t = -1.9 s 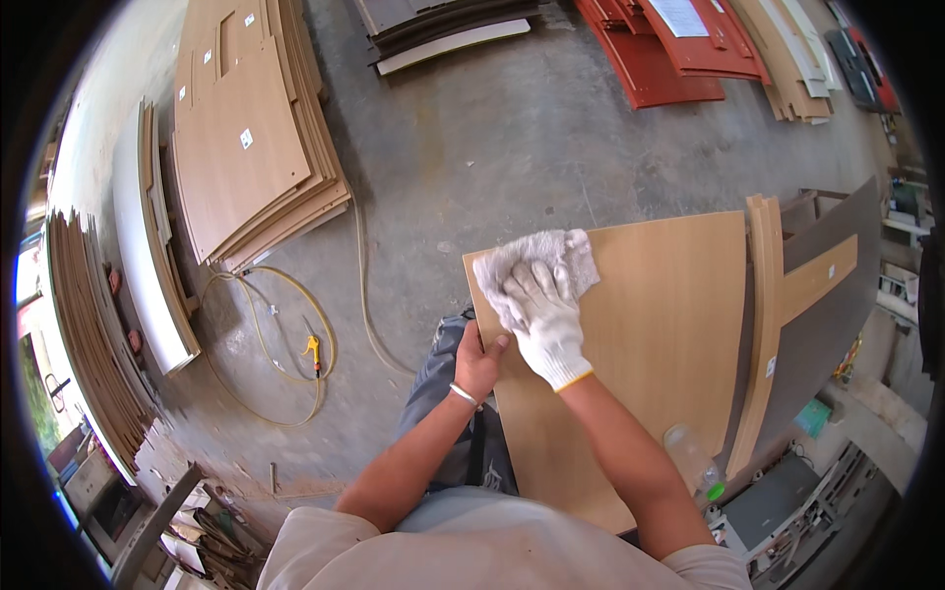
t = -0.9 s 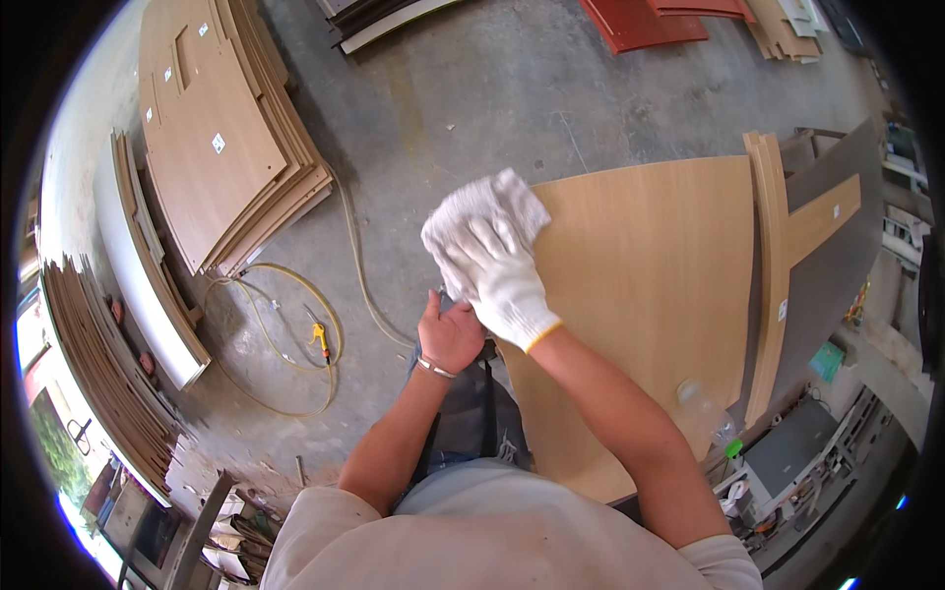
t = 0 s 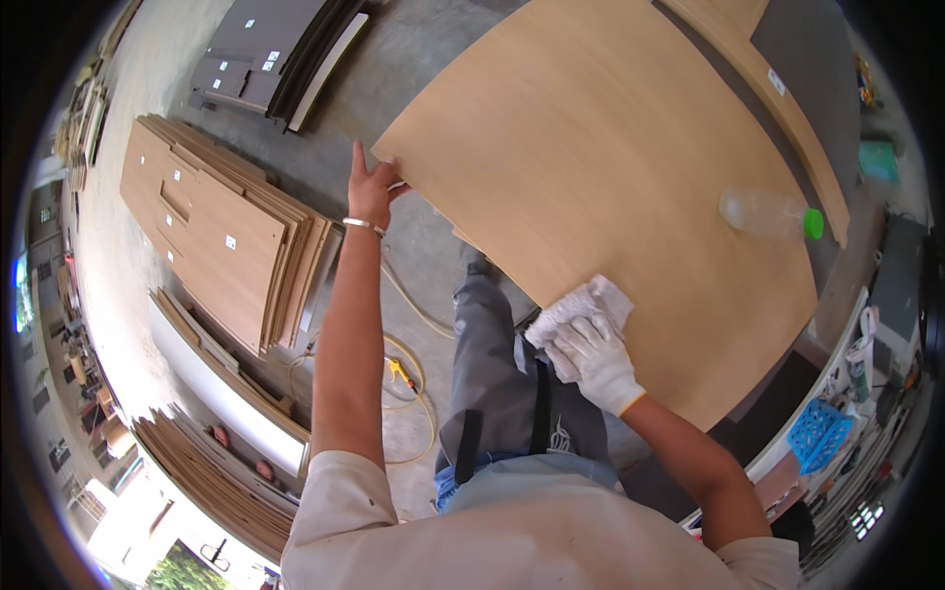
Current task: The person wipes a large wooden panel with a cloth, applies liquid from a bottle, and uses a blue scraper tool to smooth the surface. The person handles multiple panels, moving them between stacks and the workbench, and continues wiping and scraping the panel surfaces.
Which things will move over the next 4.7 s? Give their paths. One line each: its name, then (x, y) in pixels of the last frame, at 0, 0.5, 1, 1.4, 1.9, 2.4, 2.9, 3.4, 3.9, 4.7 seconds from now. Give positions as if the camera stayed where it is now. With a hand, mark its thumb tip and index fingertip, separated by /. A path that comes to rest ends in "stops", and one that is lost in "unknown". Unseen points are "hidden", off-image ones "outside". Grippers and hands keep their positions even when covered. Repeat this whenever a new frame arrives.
large light wooden panel: (605, 199) (599, 217) (607, 227) (643, 243) (649, 241) (643, 224) (644, 207) (650, 210) (638, 201) (624, 206)
white wiping cloth: (582, 311) (428, 180) (631, 404) (531, 267) (618, 362) (634, 437) (578, 445) (617, 480) (670, 534) (667, 536)
left hand: (392, 157)/(390, 145) (377, 161)/(374, 137) (378, 167)/(376, 138) (450, 206)/(473, 162) (458, 228)/(508, 193) (427, 203)/(454, 163) (419, 148)/(432, 152) (436, 163)/(445, 166) (405, 162)/(412, 159) (395, 196)/(405, 197)
right hand: (571, 359)/(555, 340) (399, 227)/(407, 196) (599, 403)/(609, 387) (500, 301)/(524, 275) (614, 365)/(642, 360) (644, 452)/(643, 449) (592, 450)/(593, 442) (617, 512)/(621, 505) (682, 520)/(683, 543) (793, 235)/(800, 227)

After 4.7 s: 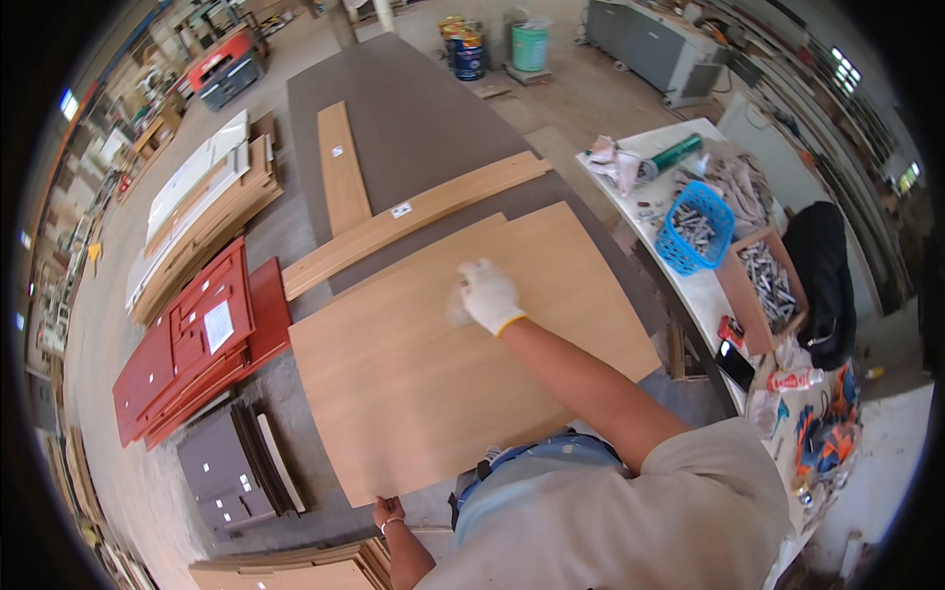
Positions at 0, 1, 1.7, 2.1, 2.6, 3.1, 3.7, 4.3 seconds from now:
large light wooden panel: (465, 361) (468, 355) (446, 389) (364, 465) (302, 387) (312, 311) (301, 311) (324, 354)
clear plastic bottle with green cap: (462, 299) (649, 295) (648, 306) stops
left hand: (373, 492)/(378, 488) (370, 490)/(374, 486) (345, 518)/(354, 515) (230, 530)/(242, 527) (171, 421)/(148, 421) (148, 345)/(133, 348) (142, 382)/(135, 387) (198, 496)/(175, 509)
right hand: (470, 284)/(471, 271) (666, 296)/(686, 269) (636, 381)/(632, 373) (721, 332)/(708, 324) (689, 164)/(709, 165) (600, 75)/(605, 74) (525, 57)/(529, 53) (490, 30)/(488, 29)

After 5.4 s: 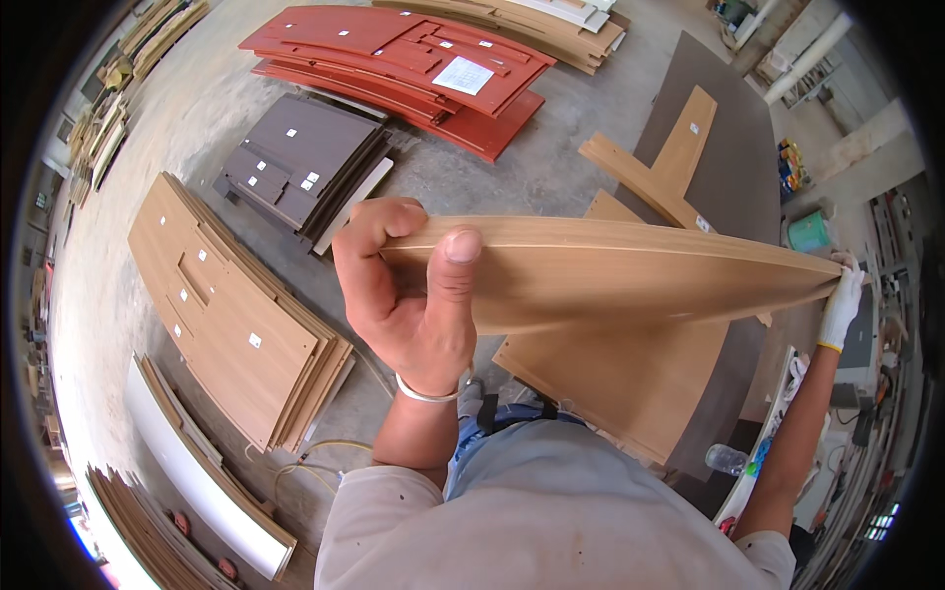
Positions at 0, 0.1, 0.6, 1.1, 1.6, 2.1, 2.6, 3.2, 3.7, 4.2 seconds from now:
large light wooden panel: (620, 280) (620, 284) (623, 282) (621, 259) (598, 241) (600, 242) (601, 248) (694, 295) (687, 265) (682, 242)
left hand: (471, 230)/(405, 213) (487, 240)/(409, 221) (522, 239)/(471, 207) (469, 179)/(460, 161) (421, 167)/(411, 133) (436, 167)/(412, 129) (479, 166)/(412, 141) (370, 151)/(357, 135) (399, 154)/(361, 142) (393, 111)/(352, 98)
right hand: (848, 267)/(838, 257) (848, 270)/(839, 261) (841, 261)/(836, 253) (845, 247)/(839, 237) (844, 233)/(846, 225) (845, 232)/(848, 225) (844, 236)/(840, 225) (829, 238)/(825, 226) (695, 494)/(707, 496) outside

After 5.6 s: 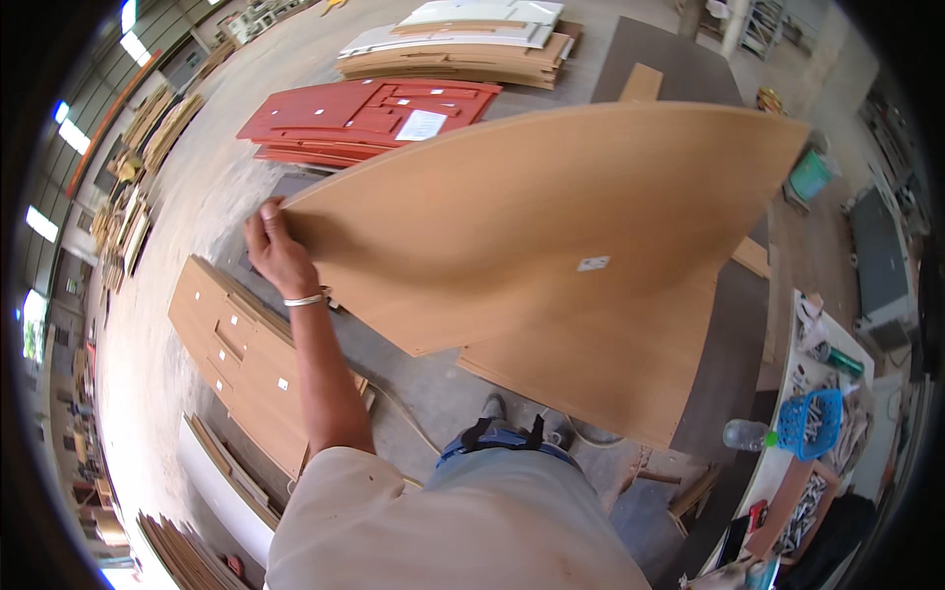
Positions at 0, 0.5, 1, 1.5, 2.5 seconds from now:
large light wooden panel: (539, 221) (469, 256) (452, 250) (452, 248) (434, 244)
blue scraper tool: hidden (435, 248) (411, 225) (340, 234) (339, 230)
left hand: (267, 208)/(281, 202) (284, 273)/(317, 266) (304, 277)/(334, 286) stops
right hand: (743, 553)/(760, 557) (500, 287)/(454, 232) (477, 267)/(413, 232) (399, 272)/(340, 249) (392, 274)/(333, 249)

